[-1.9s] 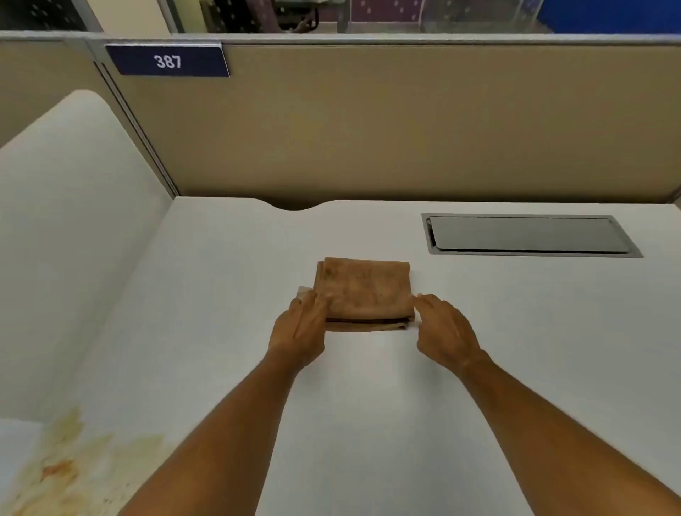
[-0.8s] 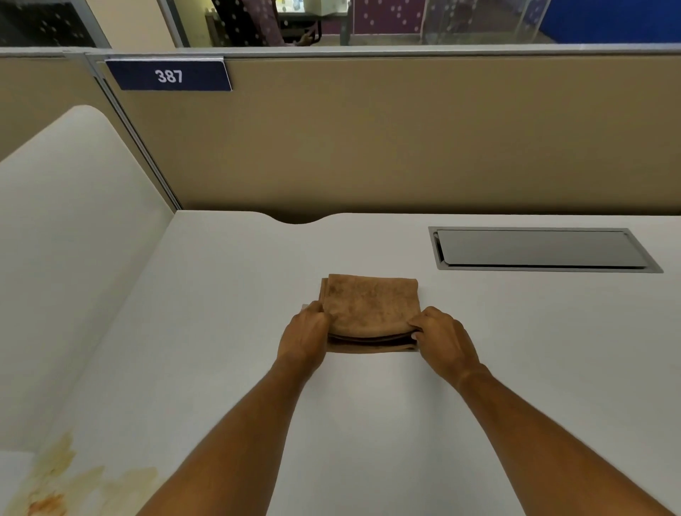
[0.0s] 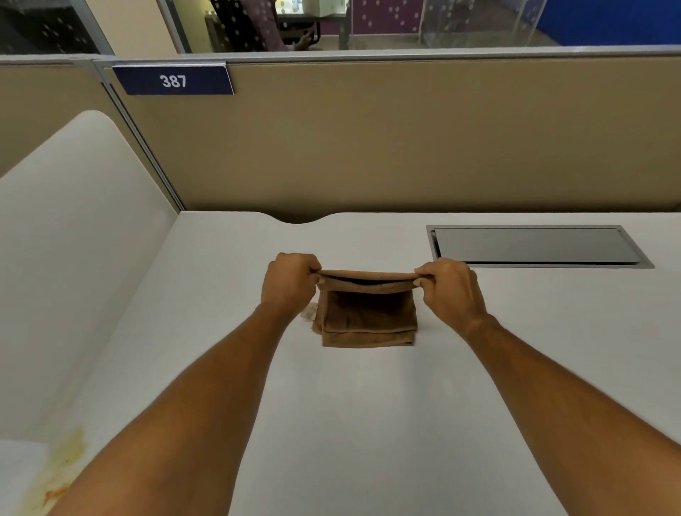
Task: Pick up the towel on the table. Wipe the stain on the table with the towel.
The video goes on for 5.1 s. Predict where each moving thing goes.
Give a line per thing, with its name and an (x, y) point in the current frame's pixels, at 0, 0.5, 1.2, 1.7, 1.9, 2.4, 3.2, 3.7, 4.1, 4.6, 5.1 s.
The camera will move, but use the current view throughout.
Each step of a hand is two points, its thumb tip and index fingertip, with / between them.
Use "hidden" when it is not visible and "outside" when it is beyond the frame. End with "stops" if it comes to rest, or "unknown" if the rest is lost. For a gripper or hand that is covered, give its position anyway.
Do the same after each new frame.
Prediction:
brown towel: (367, 309) (363, 295) (279, 316) (91, 395) (27, 435) outside outside outside outside outside outside
left hand: (316, 268)/(318, 269) (296, 243)/(293, 235) (158, 248)/(157, 234) outside outside outside outside outside outside outside outside
right hand: (417, 275)/(419, 269) (424, 228)/(424, 225) (353, 211)/(355, 211) (160, 297)/(184, 288) (89, 333)/(119, 319) (8, 417)/(49, 398) outside outside outside/(111, 475) outside/(120, 515) outside/(130, 491)

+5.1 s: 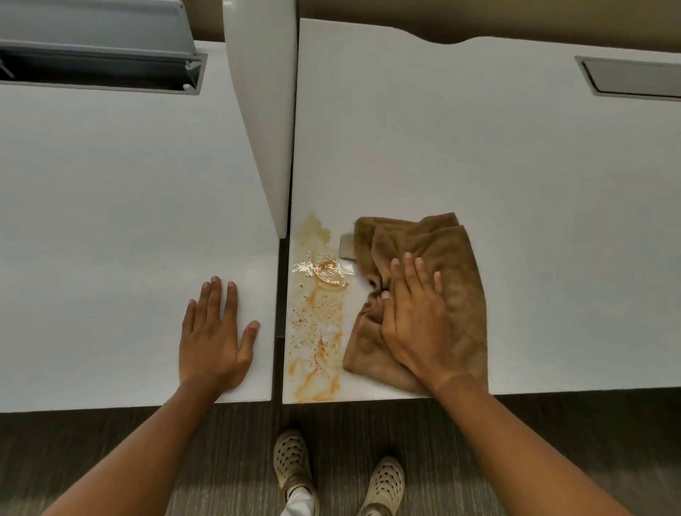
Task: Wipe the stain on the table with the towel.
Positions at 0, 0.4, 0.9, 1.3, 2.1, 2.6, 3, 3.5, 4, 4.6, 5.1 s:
brown towel: (421, 303) (455, 312) (425, 329) (392, 280) (367, 253) (355, 276) (360, 307) (372, 301) (399, 301) (373, 327) (359, 328)
left hand: (252, 323)/(225, 285) (253, 322)/(226, 284) (253, 323)/(225, 284) (253, 322)/(225, 283) (253, 322)/(225, 283) (252, 321)/(223, 283) (253, 322)/(224, 282) (253, 322)/(224, 283) (251, 322)/(224, 283) (249, 322)/(225, 284) (244, 338)/(222, 298)
right hand: (388, 292)/(400, 259) (434, 293)/(452, 260) (404, 319)/(416, 284) (345, 221)/(355, 191) (315, 196)/(327, 168) (310, 274)/(296, 240) (305, 311)/(291, 275) (306, 282)/(307, 246) (348, 267)/(358, 233) (317, 303)/(328, 263) (324, 365)/(318, 318)

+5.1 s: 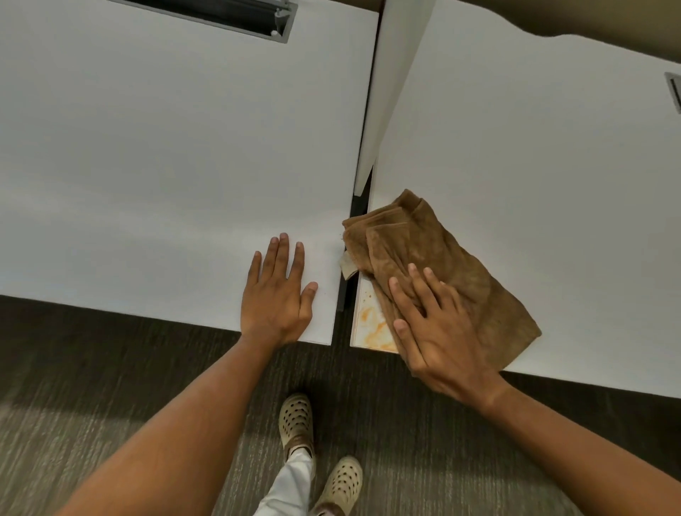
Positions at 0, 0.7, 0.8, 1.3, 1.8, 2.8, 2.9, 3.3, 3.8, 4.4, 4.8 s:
brown towel: (438, 287) (425, 284) (423, 286) (407, 284) (409, 294) (392, 298) (391, 298) (390, 291) (392, 282) (440, 320) (424, 309)
right hand: (398, 317)/(396, 273) (409, 316)/(410, 286) (399, 310)/(401, 284) (367, 281)/(376, 236) (373, 304)/(381, 259) (336, 331)/(346, 325) (337, 330)/(348, 327) (338, 323)/(348, 316) (347, 280)/(350, 277) (407, 348)/(411, 290) (374, 355)/(378, 300)

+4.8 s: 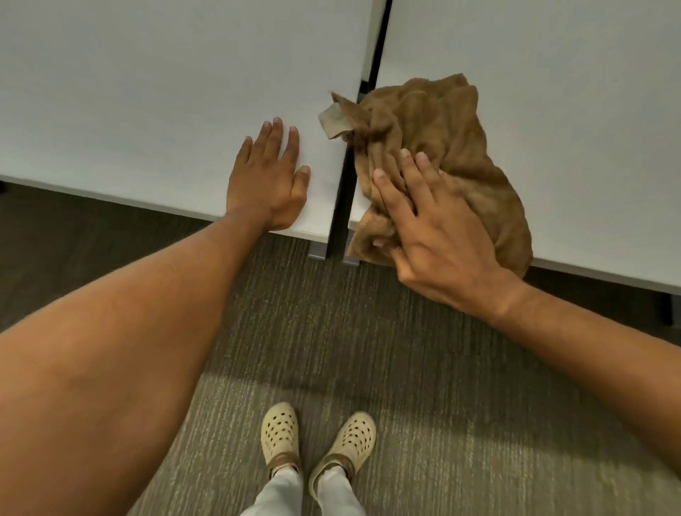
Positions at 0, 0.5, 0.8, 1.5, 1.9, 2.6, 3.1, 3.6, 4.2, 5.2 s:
brown towel: (438, 176) (438, 181) (482, 197) (410, 181) (430, 185) (411, 179) (401, 156) (412, 142) (412, 157) (449, 167)
right hand: (376, 238)/(382, 169) (410, 240)/(420, 188) (440, 249)/(458, 194) (337, 206)/(364, 164) (412, 242)/(419, 188) (335, 163)/(346, 142) (333, 219)/(326, 182) (348, 128)/(360, 145) (331, 212)/(343, 217) (429, 226)/(420, 175)

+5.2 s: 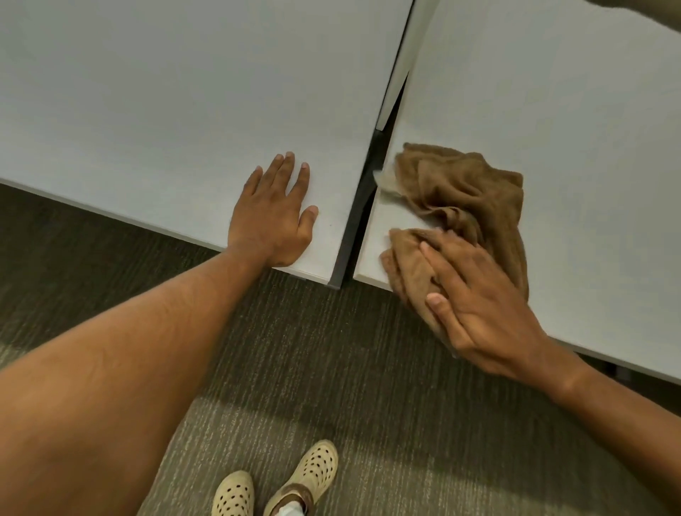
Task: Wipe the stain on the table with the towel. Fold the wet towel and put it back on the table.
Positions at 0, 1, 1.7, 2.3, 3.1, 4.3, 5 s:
brown towel: (458, 236) (477, 227) (508, 246) (518, 248) (568, 247) outside outside
left hand: (311, 205)/(301, 161) (309, 209)/(303, 165) (413, 302)/(408, 282) (429, 285)/(423, 265) (471, 270)/(493, 261) unknown
right hand: (433, 290)/(428, 237) (405, 286)/(395, 233) (494, 355)/(523, 299) (543, 336)/(529, 324) (647, 317)/(622, 306) outside outside

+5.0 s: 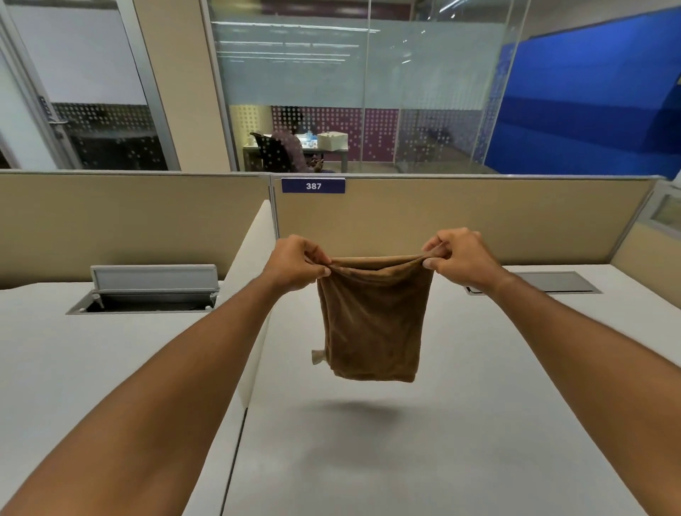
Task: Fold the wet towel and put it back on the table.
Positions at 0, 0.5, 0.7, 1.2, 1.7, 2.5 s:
brown towel: (373, 317) (417, 275) (426, 272) (453, 268) (472, 281) (453, 320)
left hand: (333, 270)/(332, 265) (379, 233)/(372, 227) (391, 230)/(384, 225) (418, 234)/(415, 231) (429, 244)/(426, 243) (420, 316)/(420, 315)
right hand: (427, 261)/(426, 252) (464, 231)/(466, 229) (474, 228)/(476, 226) (500, 234)/(500, 234) (509, 242)/(506, 241) (488, 319)/(486, 317)

